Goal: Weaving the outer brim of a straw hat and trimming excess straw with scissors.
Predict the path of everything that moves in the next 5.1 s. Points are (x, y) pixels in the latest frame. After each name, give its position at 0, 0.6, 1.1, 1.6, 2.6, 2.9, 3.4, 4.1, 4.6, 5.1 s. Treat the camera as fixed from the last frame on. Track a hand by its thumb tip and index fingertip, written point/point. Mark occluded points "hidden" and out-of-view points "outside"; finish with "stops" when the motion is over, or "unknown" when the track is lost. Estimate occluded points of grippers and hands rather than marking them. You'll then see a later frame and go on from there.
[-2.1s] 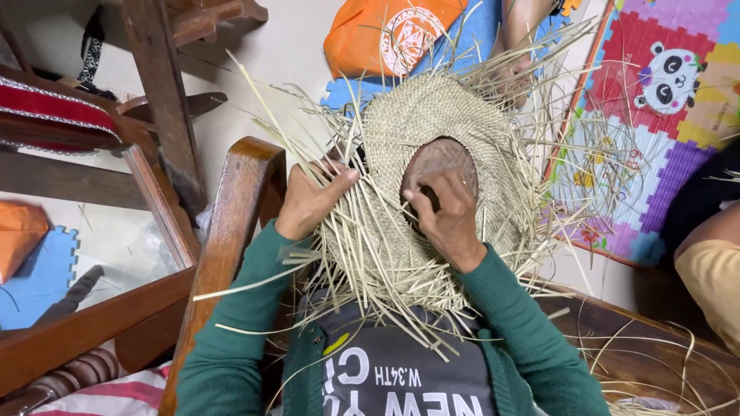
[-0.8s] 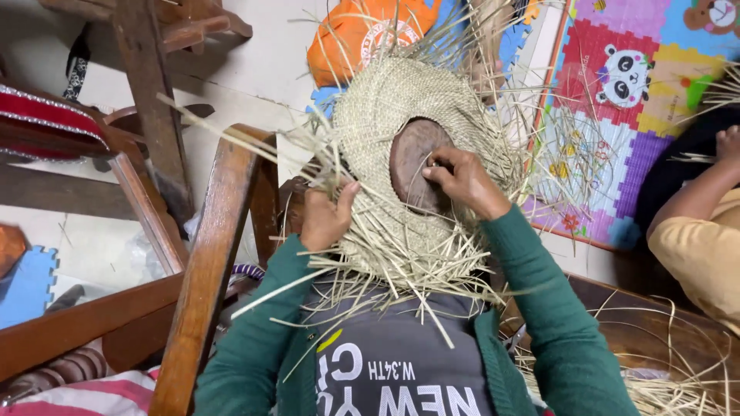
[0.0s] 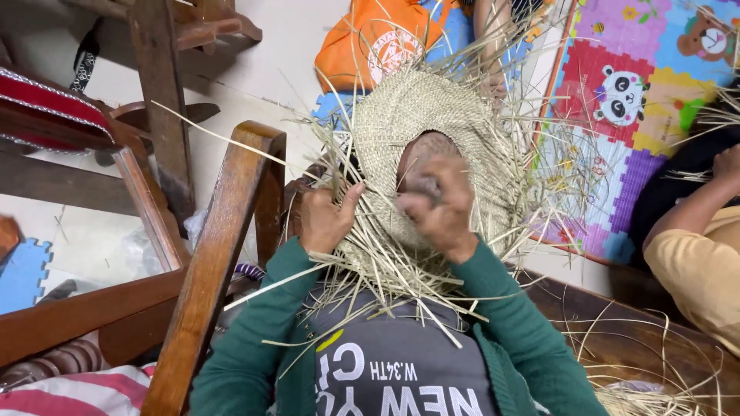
woven straw hat with wooden disc: (425, 176) (425, 181) (423, 185) (428, 183) (434, 177) (434, 178) (438, 184) stops
left hand: (358, 183)/(339, 216) (343, 200)/(340, 208) (341, 197)/(339, 202) (345, 197)/(345, 202) (345, 207)/(344, 213) (344, 211)/(343, 220) (327, 219)/(326, 216) (308, 228)/(310, 231) (306, 233)/(309, 237) (340, 284)/(348, 263)
right hand: (394, 187)/(410, 176) (350, 274)/(351, 236) (506, 313)/(483, 296) outside/(516, 415) (532, 401)/(530, 407) (535, 394)/(532, 404) (544, 391)/(532, 405) (515, 408)/outside outside (538, 393)/(529, 385)

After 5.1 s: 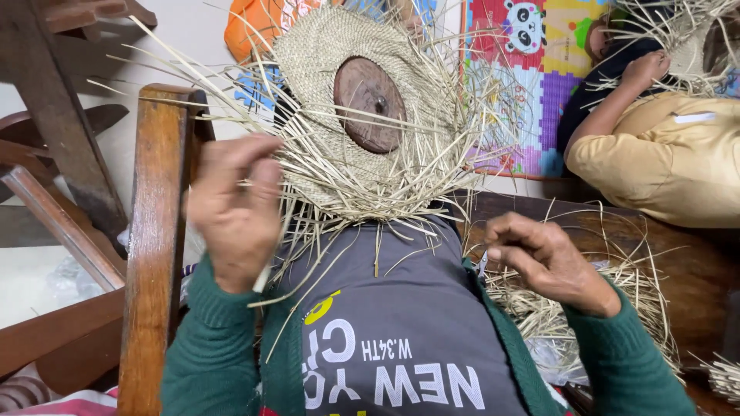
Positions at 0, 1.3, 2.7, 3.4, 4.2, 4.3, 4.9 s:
woven straw hat with wooden disc: (368, 111) (368, 111) (368, 111) (368, 111) (368, 111) (368, 111) (357, 131)
long straw strand: (382, 211) (363, 83) (328, 117) (257, 155) (237, 161) (252, 157) (292, 126)
left hand: (274, 157)/(279, 138) (58, 148)/(57, 139) (213, 191)/(226, 185) (226, 176)/(239, 184) (195, 156)/(209, 154) (222, 156)/(231, 168) (277, 140)/(264, 150)
right hand: (495, 255)/(486, 249) (623, 13)/(635, 23) (443, 24)/(428, 24) (287, 131)/(289, 139) (271, 143)/(272, 149) (272, 145)/(273, 148) (314, 106)/(311, 102)

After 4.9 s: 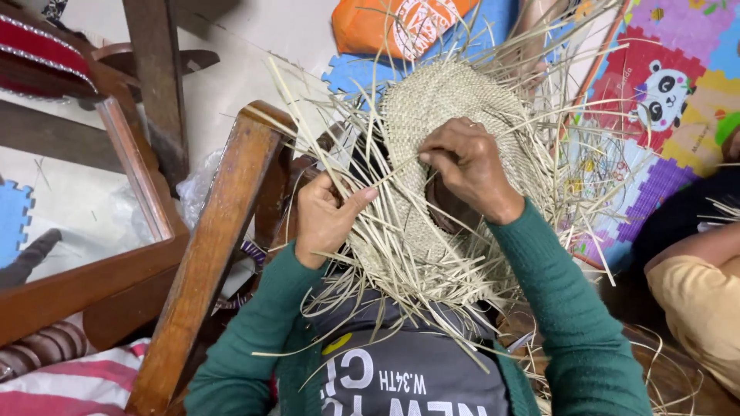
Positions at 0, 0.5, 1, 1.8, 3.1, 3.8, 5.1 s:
long straw strand: (395, 173) (387, 175) (382, 180) hidden hidden hidden hidden
left hand: (377, 189)/(360, 192) (367, 181)/(362, 183) (364, 182)/(368, 186) (359, 186)/(361, 198) (370, 188)/(374, 182) (354, 183)/(342, 200) (336, 212)/(342, 213)
right hand: (424, 155)/(423, 152) (406, 168)/(414, 154) (393, 184)/(398, 158) (376, 190)/(360, 187) (371, 193)/(373, 172) (383, 210)/(384, 195) (352, 237)/(342, 217)

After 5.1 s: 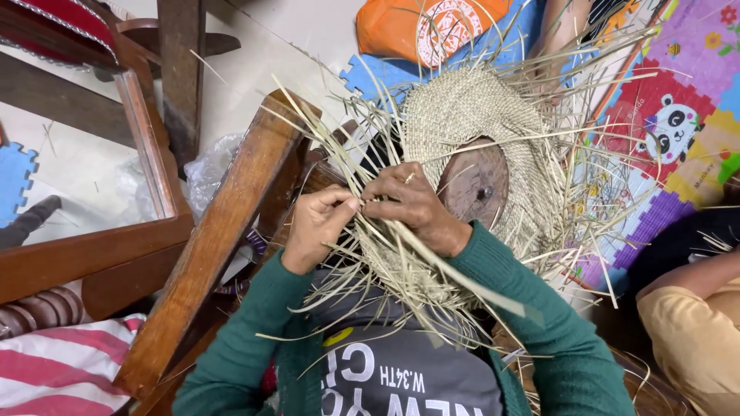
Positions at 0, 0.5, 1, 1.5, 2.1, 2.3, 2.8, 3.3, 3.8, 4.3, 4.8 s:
left hand: (353, 204)/(359, 206) (357, 204)/(362, 203) (356, 193)/(369, 195) (357, 199)/(372, 193) (366, 197)/(376, 192) (361, 195)/(371, 192) (368, 192)/(372, 198) (368, 198)/(376, 194) (360, 188)/(366, 194) (368, 187)/(372, 183) (378, 184)/(374, 205)
right hand: (368, 231)/(359, 210) (363, 202)/(361, 197) (360, 184)/(358, 180) (355, 191)/(359, 185) (360, 191)/(365, 184) (377, 210)/(367, 192) (374, 182)/(359, 175) (371, 188)/(372, 176) (373, 208)/(368, 204) (392, 212)/(379, 200) (384, 177)/(377, 179)

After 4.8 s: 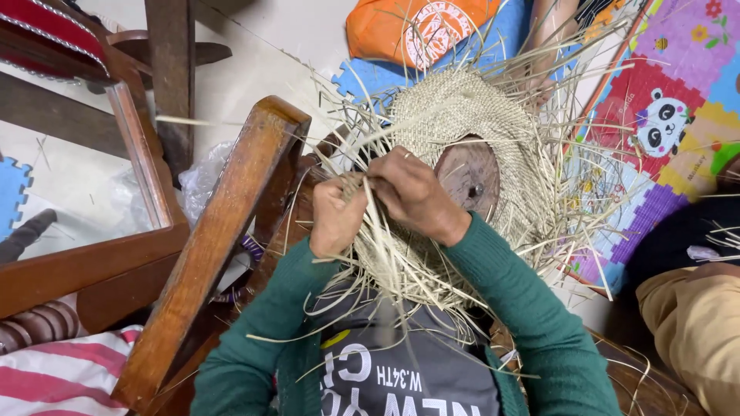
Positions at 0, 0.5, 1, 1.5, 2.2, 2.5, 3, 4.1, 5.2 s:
woven straw hat with wooden disc: (457, 185) (455, 185) (455, 186) (455, 184) (455, 183) (455, 183) (456, 180) (460, 182) (500, 195)
left hand: (371, 183)/(368, 203) (368, 195)/(372, 190) (366, 189)/(371, 189) (364, 187)/(366, 199) (365, 187)/(367, 191) (355, 186)/(359, 197) (378, 162)/(361, 169) (386, 162)/(355, 179) (426, 260)/(435, 258)
right hand: (377, 175)/(370, 178) (378, 189)/(372, 182) (373, 192)/(375, 187) (375, 197)/(370, 202) (378, 185)/(373, 176) (381, 187)/(372, 191) (354, 242)/(368, 232) (385, 295)/(378, 290) (626, 281)/(635, 283)

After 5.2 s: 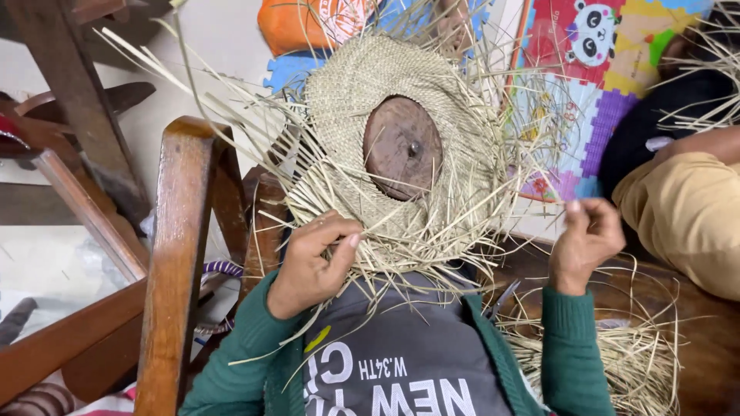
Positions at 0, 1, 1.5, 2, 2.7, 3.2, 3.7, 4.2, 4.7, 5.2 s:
black-handled scissors: (501, 303) (499, 309) (529, 319) (471, 287) (426, 264) (533, 263) (499, 301) hidden hidden hidden
thin straw strand: (387, 216) (393, 214) (397, 203) (397, 209) (398, 220) (405, 170) (405, 190) (391, 251) (383, 226) (314, 219)
left hand: (355, 239)/(365, 235) (363, 236)/(373, 230) (373, 228)/(378, 205) (381, 232)/(407, 199) (384, 255)/(417, 221) (376, 225)/(389, 211) (351, 228)/(358, 221) (378, 256)/(384, 251) (343, 269)/(358, 270) (270, 254)/(277, 255)
right hand: (572, 203)/(580, 202) (477, 319)/(498, 315) (510, 337)/(515, 313) (485, 322)/(456, 273) (451, 302)/(426, 259) (523, 290)/(525, 250) (473, 320)/(489, 315) (407, 242)/(395, 238) (429, 186)/(413, 186) (351, 187)/(349, 167)

